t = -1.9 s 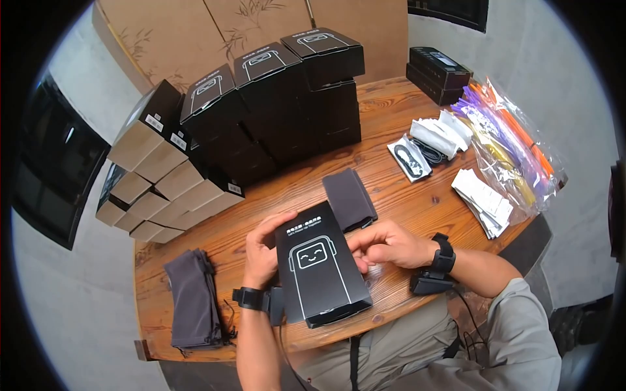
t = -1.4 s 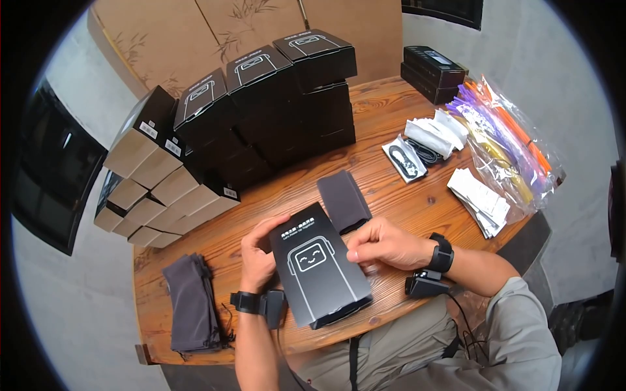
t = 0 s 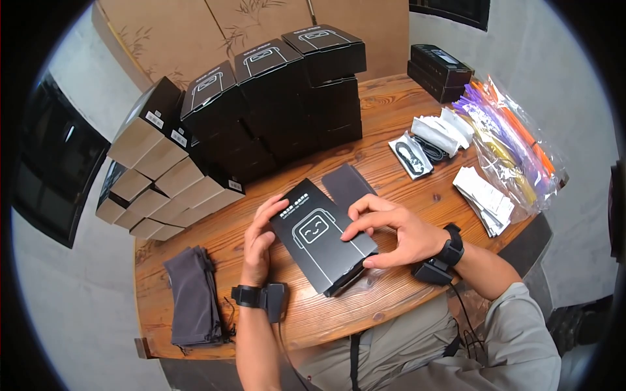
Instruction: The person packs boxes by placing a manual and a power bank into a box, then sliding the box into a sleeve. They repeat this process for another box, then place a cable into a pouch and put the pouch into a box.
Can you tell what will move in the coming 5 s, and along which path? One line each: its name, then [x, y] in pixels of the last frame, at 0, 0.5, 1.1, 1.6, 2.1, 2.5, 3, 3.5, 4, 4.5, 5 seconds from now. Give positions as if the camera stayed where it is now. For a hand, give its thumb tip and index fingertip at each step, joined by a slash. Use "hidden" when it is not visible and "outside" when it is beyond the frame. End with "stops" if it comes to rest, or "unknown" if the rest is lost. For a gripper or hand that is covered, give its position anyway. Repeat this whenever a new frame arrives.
black box with white robot drawing: [321, 237] [321, 237] [318, 237] [318, 242] [298, 243] [306, 238] [274, 49] [282, 42] stops
dark gray fabric pouch: [347, 186] [347, 186] [347, 186] [347, 186] [347, 186] [347, 186] [347, 186] [347, 186] [347, 186] [332, 212] [321, 215]
left hand: [275, 234]/[285, 203] [291, 232]/[286, 203] [290, 224]/[275, 194] [285, 227]/[265, 188] [249, 217]/[245, 200] [229, 223]/[239, 197] [271, 212]/[273, 205] [276, 214]/[278, 209] [276, 215]/[279, 210] [280, 215]/[280, 207] [303, 233]/[298, 211]
right hand: [369, 265]/[349, 241] [366, 268]/[353, 246] [366, 268]/[361, 261] [366, 272]/[356, 254] [358, 259]/[342, 219] [362, 256]/[339, 219] [353, 37]/[329, 54] [308, 9]/[318, 26] [329, 78]/[350, 90] [340, 208]/[337, 192] [337, 203]/[326, 204]

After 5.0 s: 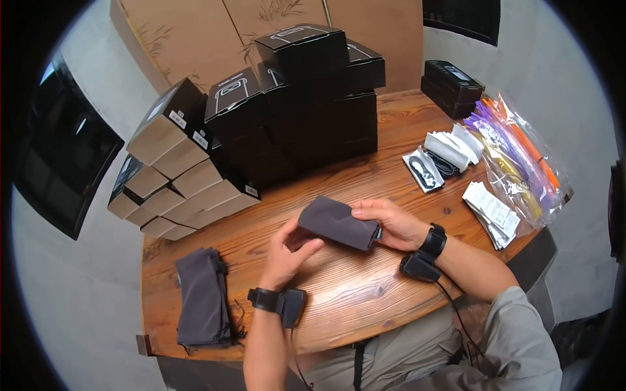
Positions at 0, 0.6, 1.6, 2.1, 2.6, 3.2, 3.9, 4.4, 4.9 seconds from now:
dark gray fabric pouch: [338, 223] [325, 249] [347, 205] [335, 215] [324, 211] [327, 217] [328, 219] [326, 223] [324, 232]
left hand: [320, 240]/[315, 219] [297, 224]/[299, 228] [303, 226]/[297, 203] [306, 226]/[314, 218] [289, 218]/[297, 215] [301, 227]/[301, 231] [289, 222]/[297, 223] [282, 218]/[292, 219] [283, 217]/[293, 218]
right hand: [354, 212]/[343, 213] [355, 213]/[341, 209] [368, 190]/[345, 189] [361, 208]/[341, 192] [358, 212]/[350, 184] [347, 244]/[344, 183] [355, 211]/[346, 204] [365, 199]/[360, 189] [357, 224]/[359, 217]

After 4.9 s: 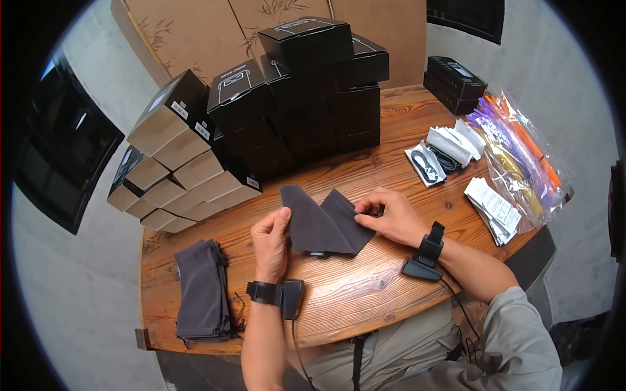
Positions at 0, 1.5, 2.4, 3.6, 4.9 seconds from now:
right hand: [360, 216]/[361, 210] [368, 198]/[352, 197] [362, 221]/[343, 206] [361, 251]/[339, 217] [354, 230]/[341, 213]

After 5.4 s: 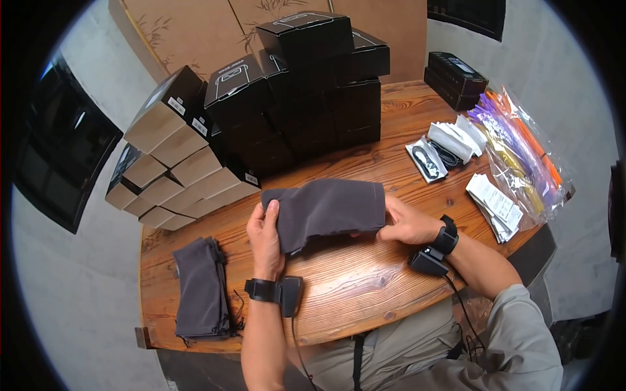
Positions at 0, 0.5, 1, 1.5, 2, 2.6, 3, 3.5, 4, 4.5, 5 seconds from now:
dark gray fabric pouch: [325, 209] [324, 222] [324, 221] [322, 206] [322, 208] [318, 205] [316, 206] [338, 173] [348, 182] [332, 172] [327, 182]
left hand: [274, 202]/[281, 199] [279, 203]/[286, 199] [284, 205]/[291, 204] [278, 205]/[284, 204] [279, 203]/[284, 206] [269, 203]/[277, 202] [261, 195]/[272, 198] [338, 164]/[322, 164] [353, 171]/[337, 165] [275, 110]/[281, 131] [274, 166]/[283, 169]
right hand: [373, 227]/[351, 206] [364, 215]/[344, 210] [356, 211]/[335, 210] [357, 216]/[334, 200] [357, 208]/[342, 219] [356, 189]/[338, 197] [362, 185]/[349, 195] [364, 178]/[355, 165] [360, 215]/[346, 171] [369, 221]/[357, 195] [367, 208]/[363, 193]

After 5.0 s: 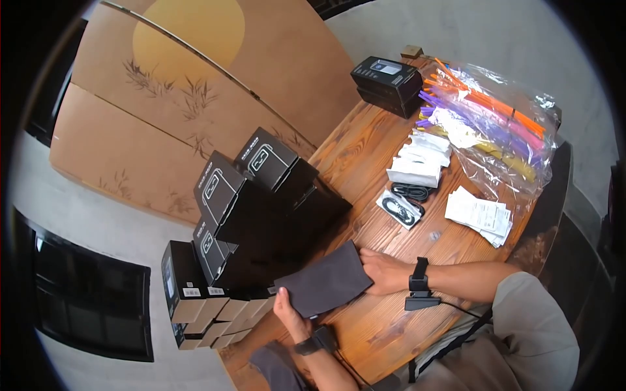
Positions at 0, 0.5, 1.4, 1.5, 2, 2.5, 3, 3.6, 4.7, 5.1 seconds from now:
dark gray fabric pouch: [324, 281] [328, 282] [355, 297] [350, 297] [344, 279] [351, 289] outside [269, 380] [277, 375] [267, 372]
left hand: [281, 289]/[289, 283] [288, 288]/[297, 285] [323, 292]/[337, 289] [317, 291]/[331, 287] [316, 282]/[324, 276] [318, 293]/[324, 288] outside/[247, 389] [247, 375]/[247, 368] [262, 383]/[255, 382] [293, 331]/[291, 323]
right hand: [362, 286]/[354, 275] [373, 249]/[365, 244] [359, 293]/[340, 271] [363, 299]/[344, 283] [364, 266]/[350, 245] [360, 270]/[358, 265] [362, 280]/[364, 278] stops

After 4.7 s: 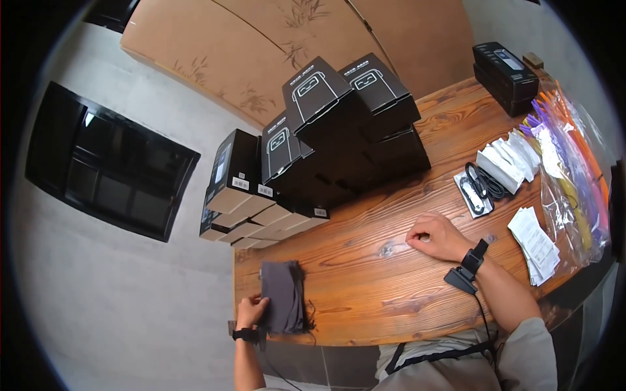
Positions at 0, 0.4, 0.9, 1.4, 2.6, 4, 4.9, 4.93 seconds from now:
black power bank box with product photo: [506, 70] [506, 70] [506, 70] [506, 70] [501, 66] [455, 229] [416, 244] [416, 244]
left hand: [263, 298]/[257, 294] [323, 261]/[324, 252] [368, 212]/[372, 206] [369, 213]/[373, 206] [370, 211]/[375, 205] [366, 212]/[371, 204] [356, 225]/[368, 220] [357, 225]/[368, 220]
right hand: [412, 240]/[415, 239] [412, 242]/[414, 240] [412, 244]/[414, 241] [409, 243]/[410, 239] [504, 76]/[520, 56] [460, 281]/[473, 234] [435, 281]/[434, 251] [435, 280]/[434, 251]

